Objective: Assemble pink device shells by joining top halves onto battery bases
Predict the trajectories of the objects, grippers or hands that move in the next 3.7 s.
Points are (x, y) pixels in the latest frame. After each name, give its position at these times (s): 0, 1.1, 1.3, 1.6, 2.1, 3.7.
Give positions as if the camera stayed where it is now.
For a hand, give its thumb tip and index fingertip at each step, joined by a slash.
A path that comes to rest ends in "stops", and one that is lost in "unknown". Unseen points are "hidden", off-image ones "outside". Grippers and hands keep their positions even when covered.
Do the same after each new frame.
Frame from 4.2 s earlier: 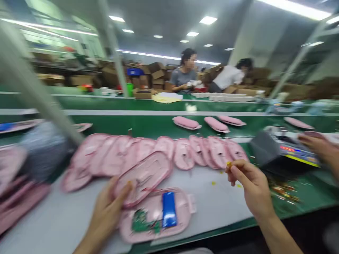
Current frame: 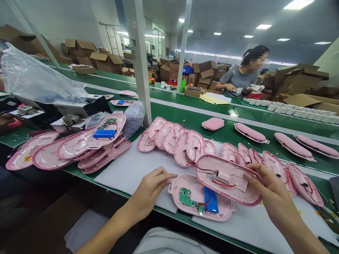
pink top shell with wires: (229, 180) (213, 188) (215, 187) (220, 184) (211, 174) hidden
left hand: (170, 179)/(179, 176) (172, 160)/(172, 164) (173, 160)/(174, 164) (178, 168)/(179, 169) (195, 168)/(184, 158) unknown
right hand: (245, 174)/(244, 169) (227, 179)/(228, 178) (228, 179)/(229, 178) (235, 177)/(236, 174) (229, 163)/(228, 161) outside

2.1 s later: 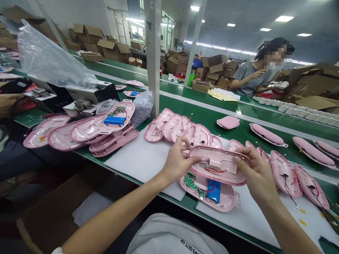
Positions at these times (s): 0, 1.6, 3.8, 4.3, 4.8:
pink top shell with wires: (218, 165) hidden hidden hidden (203, 149)
right hand: (237, 156)/(236, 154) outside outside outside (237, 158)/(233, 158)

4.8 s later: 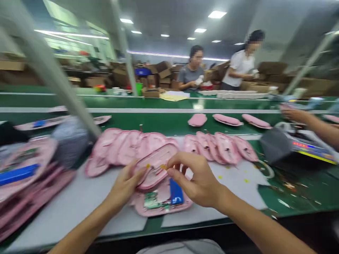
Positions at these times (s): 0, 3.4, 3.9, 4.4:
pink top shell with wires: (155, 166) (169, 113) stops
right hand: (169, 170)/(168, 171) (290, 147)/(280, 152) unknown

